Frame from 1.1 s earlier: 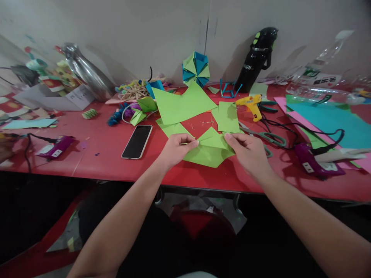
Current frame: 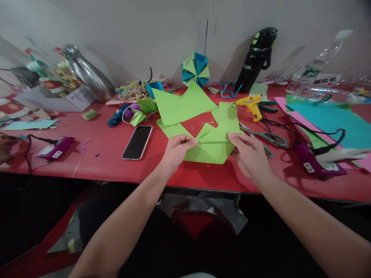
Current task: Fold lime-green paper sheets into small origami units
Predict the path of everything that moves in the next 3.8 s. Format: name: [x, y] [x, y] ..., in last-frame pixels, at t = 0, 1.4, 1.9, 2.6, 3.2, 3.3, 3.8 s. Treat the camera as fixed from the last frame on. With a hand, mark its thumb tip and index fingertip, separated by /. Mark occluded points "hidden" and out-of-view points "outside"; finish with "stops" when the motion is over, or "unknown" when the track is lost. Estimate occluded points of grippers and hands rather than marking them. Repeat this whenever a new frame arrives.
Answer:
partly folded lime-green origami paper: [211, 146] [218, 148] [217, 158] [214, 160] [208, 163] stops
left hand: [198, 140]/[196, 145] [208, 148]/[202, 154] [207, 153]/[202, 157] [204, 159]/[201, 165] stops
right hand: [229, 134]/[226, 136] [230, 132]/[228, 133] [224, 138]/[226, 136] [221, 143]/[219, 143] [210, 174]/[208, 149] [212, 176]/[210, 151] [214, 173]/[214, 150]

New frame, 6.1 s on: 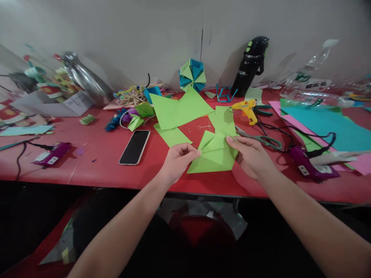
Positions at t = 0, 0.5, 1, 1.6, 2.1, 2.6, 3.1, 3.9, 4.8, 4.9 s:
partly folded lime-green origami paper: [214, 154] [221, 158] [219, 161] [217, 159] [215, 158] [215, 165] [214, 168] [213, 169] [204, 163] [205, 162]
left hand: [202, 151]/[195, 158] [210, 157]/[205, 162] [215, 164]/[210, 165] [212, 155]/[206, 161] [211, 156]/[203, 164] [210, 160]/[193, 166] unknown
right hand: [226, 138]/[222, 141] [232, 134]/[230, 137] [226, 139]/[225, 144] [222, 142]/[221, 138] [219, 146]/[220, 143] [223, 142]/[220, 141] [218, 144]/[218, 148] [213, 165]/[213, 154] [231, 146]/[225, 145] [224, 153]/[222, 155]

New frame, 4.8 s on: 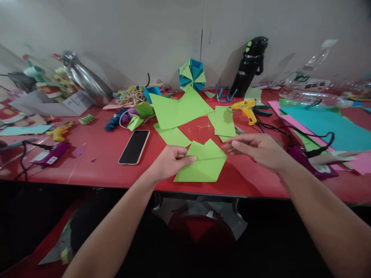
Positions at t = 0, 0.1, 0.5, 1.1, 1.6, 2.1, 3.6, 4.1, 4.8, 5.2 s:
partly folded lime-green origami paper: [203, 162] [205, 162] [207, 153] [201, 143] [201, 146] [204, 147] [205, 159] [203, 161] [203, 163] [208, 151]
left hand: [197, 159]/[176, 159] [199, 159]/[177, 160] [198, 156]/[189, 161] [184, 147]/[184, 131] [204, 156]/[197, 146] [198, 150]/[193, 145] [200, 153]/[196, 146] [197, 154]/[195, 143] [201, 151]/[200, 148] [198, 154]/[188, 139]
right hand: [230, 146]/[225, 145] [223, 153]/[222, 155] [222, 151]/[225, 155] [223, 144]/[226, 140] [210, 158]/[210, 146] [220, 147]/[215, 153] [223, 148]/[217, 146] [224, 149]/[220, 150] [214, 154]/[217, 151] [225, 141]/[228, 146]

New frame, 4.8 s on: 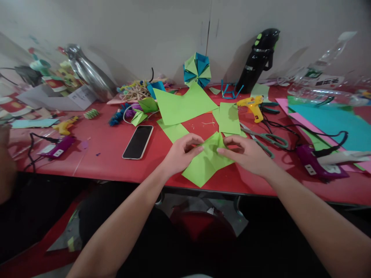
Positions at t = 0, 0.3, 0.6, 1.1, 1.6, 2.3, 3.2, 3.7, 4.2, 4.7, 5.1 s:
partly folded lime-green origami paper: [208, 159] [212, 147] [206, 145] [205, 146] [203, 145] [206, 150] [209, 159] [213, 169] [214, 171] stops
left hand: [205, 147]/[204, 144] [202, 150]/[192, 135] [196, 142]/[188, 135] [200, 143]/[197, 139] [190, 138]/[185, 133] [193, 142]/[192, 135] [206, 150]/[205, 147] [208, 157]/[208, 158] [212, 155]/[208, 160] [213, 156]/[212, 161] [214, 156]/[212, 157]
right hand: [218, 150]/[221, 148] [230, 138]/[233, 143] [223, 147]/[228, 145] [223, 141]/[228, 142] [222, 143]/[226, 145] [223, 151]/[222, 142] [216, 156]/[217, 153] [215, 153]/[221, 154] [215, 156]/[215, 150] stops

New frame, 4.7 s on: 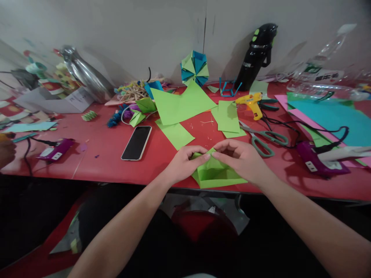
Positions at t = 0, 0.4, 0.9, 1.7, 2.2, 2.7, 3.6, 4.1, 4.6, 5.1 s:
partly folded lime-green origami paper: [214, 171] [215, 171] [214, 171] [213, 163] [216, 173] [206, 160] [210, 159] [214, 163] [216, 164] [217, 165]
left hand: [212, 155]/[211, 160] [213, 156]/[211, 156] [213, 154]/[211, 157] [207, 150]/[203, 153] [211, 159]/[208, 163] [202, 151]/[199, 155] [207, 150]/[200, 153] [207, 152]/[207, 154] [208, 158]/[213, 146] [212, 158]/[214, 148]
right hand: [212, 154]/[213, 151] [211, 156]/[214, 150] [212, 157]/[213, 152] [220, 163]/[219, 160] [222, 170]/[232, 174] [242, 130]/[231, 121] [218, 157]/[226, 162] [208, 161]/[208, 161] [215, 156]/[211, 159] [215, 157]/[212, 159]

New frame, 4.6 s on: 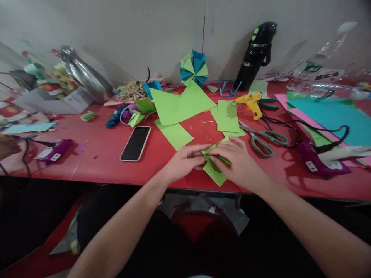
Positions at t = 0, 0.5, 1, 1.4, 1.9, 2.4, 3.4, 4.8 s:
partly folded lime-green origami paper: [216, 164] [217, 166] [217, 166] [216, 166] [216, 141] [218, 141] [215, 141] [210, 131]
left hand: [208, 159]/[213, 146] [211, 158]/[213, 149] [211, 158]/[213, 149] [209, 156]/[211, 148] [200, 144]/[200, 135] [200, 146]/[202, 142] [201, 145]/[199, 142] [193, 139]/[189, 131]
right hand: [214, 157]/[210, 160] [214, 157]/[211, 160] [215, 157]/[211, 161] [215, 156]/[214, 159] [215, 150]/[220, 131] [219, 143]/[219, 137] [219, 141]/[219, 138] [221, 142]/[218, 142]

